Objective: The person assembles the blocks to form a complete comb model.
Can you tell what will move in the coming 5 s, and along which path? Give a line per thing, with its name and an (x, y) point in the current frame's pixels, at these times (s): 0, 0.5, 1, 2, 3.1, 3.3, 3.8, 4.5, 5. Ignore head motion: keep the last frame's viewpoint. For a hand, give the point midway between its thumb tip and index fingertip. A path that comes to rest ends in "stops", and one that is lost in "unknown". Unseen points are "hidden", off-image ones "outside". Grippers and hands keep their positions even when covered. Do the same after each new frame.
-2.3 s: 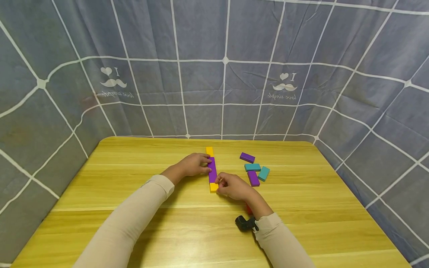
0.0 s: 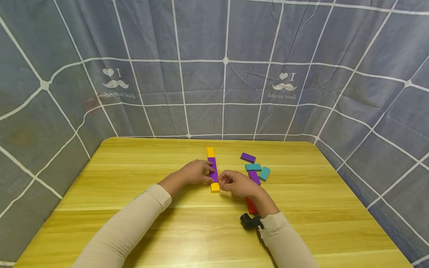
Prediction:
red rectangular block: (251, 206) (251, 206) (251, 206) (250, 203) (251, 203) (250, 202) (245, 198) (240, 198) (231, 198)
right hand: (218, 185) (232, 184) (250, 189) (251, 202) (250, 204) (249, 204) (245, 199) (239, 199) (230, 197)

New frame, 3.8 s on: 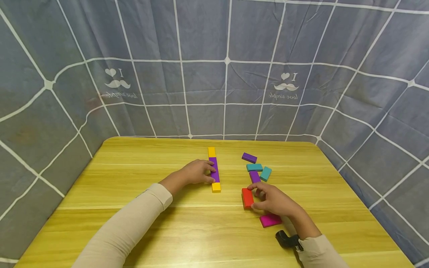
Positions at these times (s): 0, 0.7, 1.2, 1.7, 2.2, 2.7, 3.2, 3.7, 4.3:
red rectangular block: (247, 198) (241, 198) (233, 197) (222, 195) (219, 197) (219, 199) stops
right hand: (247, 200) (241, 199) (232, 198) (221, 196) (218, 198) (218, 200) (217, 201) stops

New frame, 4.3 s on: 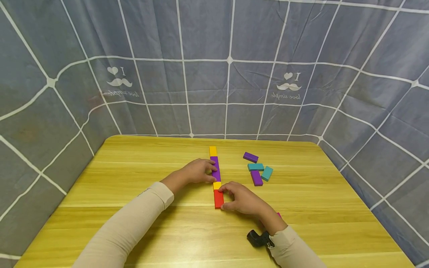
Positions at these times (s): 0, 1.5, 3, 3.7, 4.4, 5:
magenta rectangular block: (280, 216) (280, 216) (280, 216) (280, 216) (280, 216) (289, 232)
left hand: (214, 176) (214, 178) (215, 184) (215, 185) stops
right hand: (218, 201) (217, 200) (217, 201) (225, 199) (263, 207) (271, 215)

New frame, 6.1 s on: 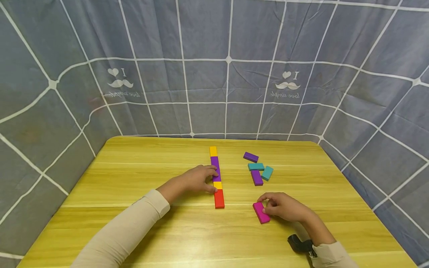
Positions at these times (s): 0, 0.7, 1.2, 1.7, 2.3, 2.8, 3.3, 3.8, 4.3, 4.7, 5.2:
magenta rectangular block: (261, 213) (261, 213) (262, 214) (262, 213) (259, 210) (253, 209) (245, 212) (237, 215) (233, 217) (230, 217) (228, 218)
right hand: (259, 208) (260, 212) (261, 213) (261, 213) (259, 210) (254, 209) (245, 212) (237, 215) (233, 218) (229, 219) (228, 221)

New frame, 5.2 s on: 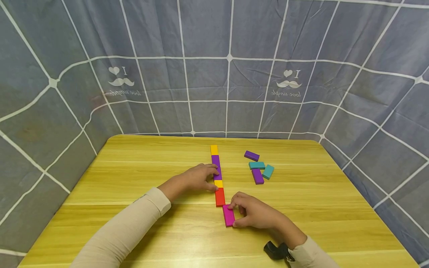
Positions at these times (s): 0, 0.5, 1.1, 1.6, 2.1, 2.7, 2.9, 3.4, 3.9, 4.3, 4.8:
right hand: (228, 219) (225, 219) (221, 219) (220, 219) (223, 206) (241, 166) (246, 156) (251, 150) (251, 153) stops

